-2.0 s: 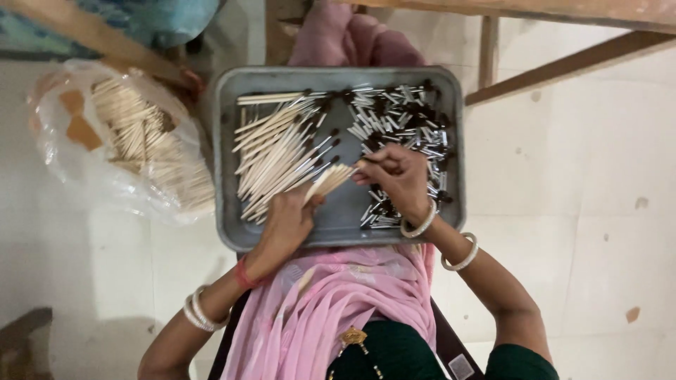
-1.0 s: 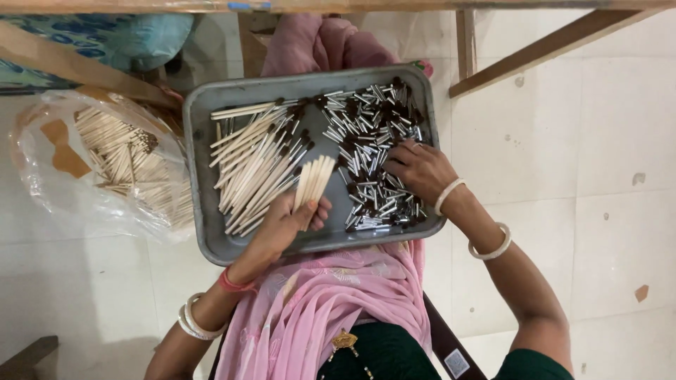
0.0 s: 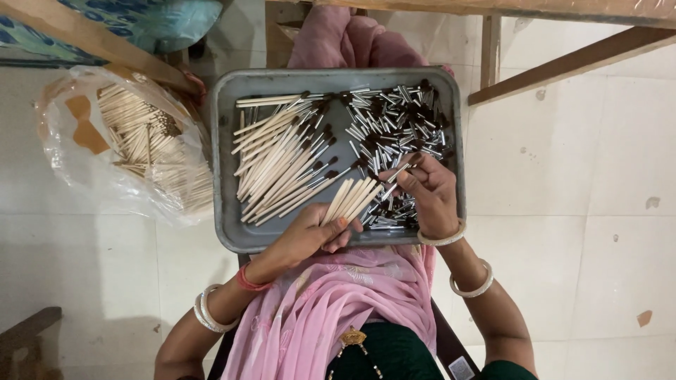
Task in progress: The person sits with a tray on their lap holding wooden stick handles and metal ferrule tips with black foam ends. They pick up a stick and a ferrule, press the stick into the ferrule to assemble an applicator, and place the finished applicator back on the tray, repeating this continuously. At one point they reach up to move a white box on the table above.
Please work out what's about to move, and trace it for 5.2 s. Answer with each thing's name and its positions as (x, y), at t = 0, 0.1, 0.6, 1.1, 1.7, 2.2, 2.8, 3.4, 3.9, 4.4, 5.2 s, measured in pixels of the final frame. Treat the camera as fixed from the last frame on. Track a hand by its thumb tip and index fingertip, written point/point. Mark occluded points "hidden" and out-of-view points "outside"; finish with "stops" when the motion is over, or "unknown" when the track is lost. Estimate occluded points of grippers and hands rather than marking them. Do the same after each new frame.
bunch of plain wooden sticks: (349, 203) (350, 203) (351, 198) (344, 198) (318, 197) (329, 204) (333, 203) (309, 197) (301, 173) (335, 188) (334, 200)
metal ferrule with black foam tip: (405, 168) (399, 170) (386, 172) (375, 180) (359, 197) (342, 216) stops
metal ferrule with black foam tip: hidden hidden hidden hidden (367, 180) (367, 179) (368, 182) (341, 196) hidden hidden hidden
metal ferrule with black foam tip: hidden hidden hidden hidden hidden hidden hidden hidden hidden (398, 162) (368, 183)
left hand: (348, 217)/(357, 231) (348, 217)/(357, 231) (344, 210)/(353, 215) (324, 224)/(333, 215) (308, 212)/(317, 216) (329, 216)/(331, 232) (336, 217)/(340, 233) (284, 209)/(286, 205) (296, 188)/(312, 194) (330, 201)/(340, 213) (329, 213)/(333, 227)
right hand: (400, 173)/(398, 169) (398, 174)/(397, 172) (387, 180)/(385, 173) (379, 177)/(377, 172) (382, 166)/(390, 136) (383, 162)/(397, 129) (377, 171)/(388, 139) (348, 190)/(345, 176) (415, 149)/(405, 141) (410, 160)/(399, 153) (382, 177)/(372, 171)

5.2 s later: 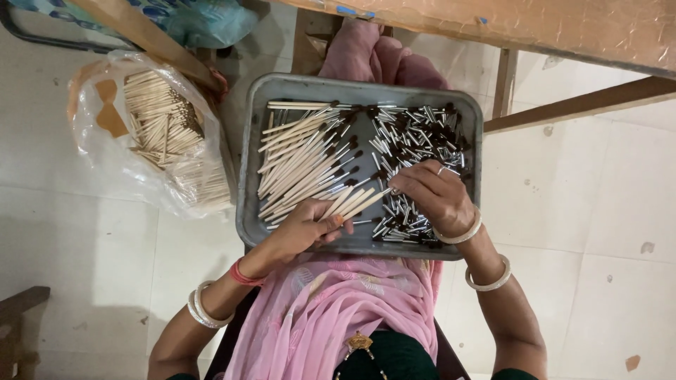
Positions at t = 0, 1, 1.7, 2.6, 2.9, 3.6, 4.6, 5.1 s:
bunch of plain wooden sticks: (350, 204) (340, 200) (313, 192) (342, 192) (359, 200) (346, 202) (329, 191) hidden
metal ferrule with black foam tip: (389, 190) (370, 189) hidden hidden hidden hidden hidden hidden
metal ferrule with black foam tip: hidden hidden hidden (400, 169) (394, 188) (371, 193) hidden hidden
left hand: (344, 216)/(346, 231) (321, 216)/(329, 211) (296, 205)/(301, 188) (335, 202)/(345, 210) (348, 212)/(357, 223) (334, 211)/(336, 208) (320, 205)/(321, 204) (290, 151)/(289, 133)
right hand: (402, 186)/(394, 179) (388, 193)/(374, 177) (399, 172)/(390, 164) (407, 166)/(401, 161) (408, 188)/(401, 176) (388, 190)/(373, 182) (366, 189)/(344, 178) (328, 109)/(320, 101)

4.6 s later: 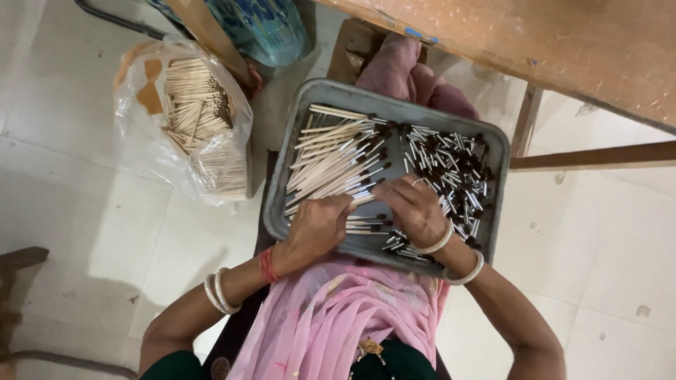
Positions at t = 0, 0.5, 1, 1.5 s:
pile of finished foam-tipped applicators: (332, 161) (335, 174) (337, 186) (330, 205)
left hand: (346, 212)/(347, 211) (321, 157)/(323, 140) (307, 186)/(310, 166) (324, 153)/(315, 137)
right hand: (393, 204)/(376, 190) (363, 124)/(357, 116) (355, 145)/(353, 144) (343, 183)/(344, 175)

